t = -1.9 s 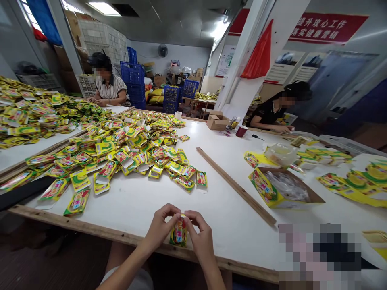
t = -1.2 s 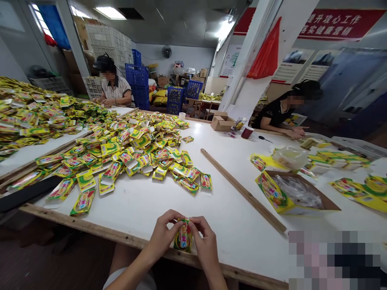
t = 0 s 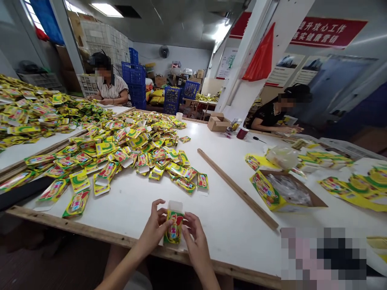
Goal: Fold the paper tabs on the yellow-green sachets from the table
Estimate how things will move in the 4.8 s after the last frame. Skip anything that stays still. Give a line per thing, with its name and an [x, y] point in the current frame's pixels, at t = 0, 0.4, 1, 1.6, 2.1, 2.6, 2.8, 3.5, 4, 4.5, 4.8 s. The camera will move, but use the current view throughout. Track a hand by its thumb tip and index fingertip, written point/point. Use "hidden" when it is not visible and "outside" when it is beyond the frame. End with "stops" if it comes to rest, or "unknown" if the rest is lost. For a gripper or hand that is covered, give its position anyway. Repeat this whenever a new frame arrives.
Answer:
yellow-green sachet: [174, 226] [177, 230] [177, 233] [177, 233] [232, 259] hidden hidden hidden hidden hidden hidden
yellow-green sachet: hidden hidden hidden hidden hidden hidden hidden [187, 158] [186, 158] [192, 172] [202, 198]
yellow-green sachet: [190, 174] [190, 174] [190, 174] [190, 174] [190, 174] [190, 174] [190, 174] [179, 188] [171, 201] stops
yellow-green sachet: [203, 181] [203, 181] [203, 181] [203, 181] [203, 181] [203, 181] [203, 181] [188, 192] [183, 208] stops
yellow-green sachet: [185, 184] [185, 184] [185, 184] [185, 184] [185, 184] [185, 184] [185, 184] [177, 202] [167, 216] stops
bunch of yellow-green sachets: [159, 170] [159, 170] [159, 170] [159, 170] [159, 170] [160, 168] [160, 173] [151, 182] [148, 186] stops
left hand: [173, 219]/[167, 205] [177, 218]/[179, 215] [180, 216]/[181, 217] [177, 218]/[179, 218] [167, 194]/[164, 183] [166, 167]/[164, 158] [160, 179]/[158, 166] [152, 179]/[150, 169] [150, 176]/[150, 171] [147, 174]/[147, 171] [174, 189]/[173, 181]
right hand: [185, 224]/[185, 216] [185, 216]/[182, 218] [184, 218]/[182, 217] [183, 220]/[181, 219] [227, 245]/[223, 242] unknown

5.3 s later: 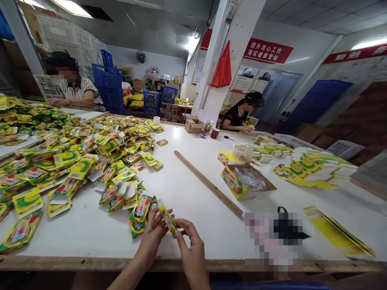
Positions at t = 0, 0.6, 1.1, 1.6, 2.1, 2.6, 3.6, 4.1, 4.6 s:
yellow-green sachet: [169, 221] [153, 221] [169, 225] [173, 229] [172, 231] [178, 231] [175, 237] stops
left hand: [166, 219]/[160, 204] [153, 221]/[160, 210] [167, 226]/[163, 212] [174, 234]/[169, 220] [177, 236]/[169, 224] [175, 231]/[174, 215] [175, 232]/[176, 220] [174, 231]/[175, 219] [171, 231]/[172, 218]
right hand: [177, 228]/[177, 220] [162, 241]/[157, 240] [178, 228]/[179, 219] [178, 229]/[184, 219] [177, 230]/[182, 219] [183, 230]/[186, 215] [179, 225]/[178, 220] stops

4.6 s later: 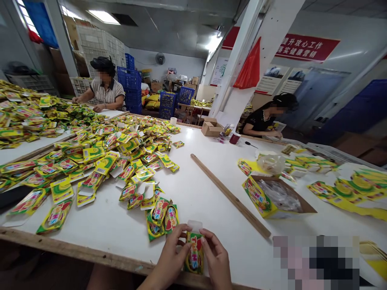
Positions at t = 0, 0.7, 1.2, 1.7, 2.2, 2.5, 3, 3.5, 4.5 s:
left hand: [190, 242]/[192, 229] [190, 239]/[191, 229] [195, 236]/[196, 234] [194, 234]/[196, 235] [193, 235]/[193, 237] [193, 236]/[193, 236] [192, 235]/[193, 235] [192, 232]/[193, 235] [193, 231]/[194, 236]

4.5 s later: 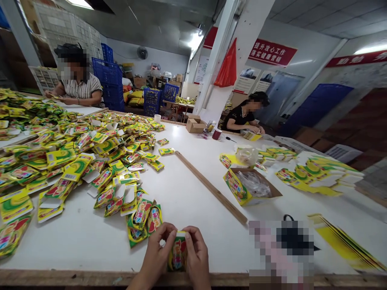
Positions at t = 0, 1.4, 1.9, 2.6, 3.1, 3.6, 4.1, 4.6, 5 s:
yellow-green sachet: [178, 251] [178, 250] [180, 242] [180, 245] hidden hidden hidden hidden hidden
yellow-green sachet: [142, 213] [142, 213] [142, 213] [142, 213] [142, 213] [142, 210] [160, 222] [170, 246] [169, 247]
left hand: [176, 229]/[177, 234] [178, 246]/[179, 231] [180, 249]/[176, 221] [182, 250]/[177, 223] [170, 238]/[165, 217] [149, 212]/[150, 200] [166, 224]/[160, 208] [170, 236]/[172, 221] [170, 236]/[171, 221]
right hand: [187, 233]/[183, 233] [181, 241]/[180, 229] [185, 239]/[185, 228] [185, 239]/[185, 226] unknown

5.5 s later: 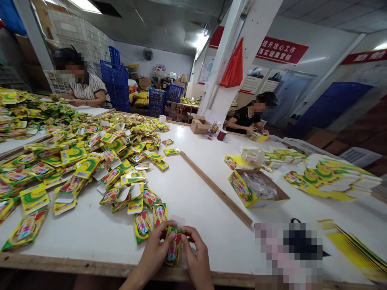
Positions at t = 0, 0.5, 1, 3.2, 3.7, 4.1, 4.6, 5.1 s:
yellow-green sachet: [160, 214] [160, 214] [160, 214] [160, 214] [160, 214] [160, 218] [177, 236] [170, 247]
left hand: [175, 232]/[177, 225] [171, 232]/[170, 218] [173, 232]/[175, 228] [180, 267]/[186, 266] unknown
right hand: [183, 235]/[180, 230] [183, 233]/[184, 219] [180, 233]/[177, 231] unknown

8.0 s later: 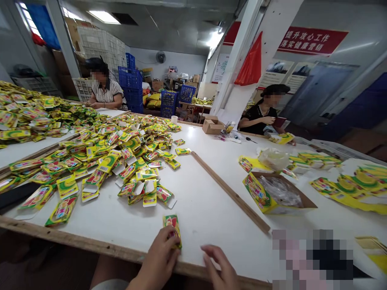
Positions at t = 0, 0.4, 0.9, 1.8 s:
yellow-green sachet: [172, 230] [178, 238] [180, 239] [181, 242]
left hand: [176, 248]/[183, 241] [178, 251]/[186, 249] [176, 232]/[174, 216] [181, 227]/[182, 226]

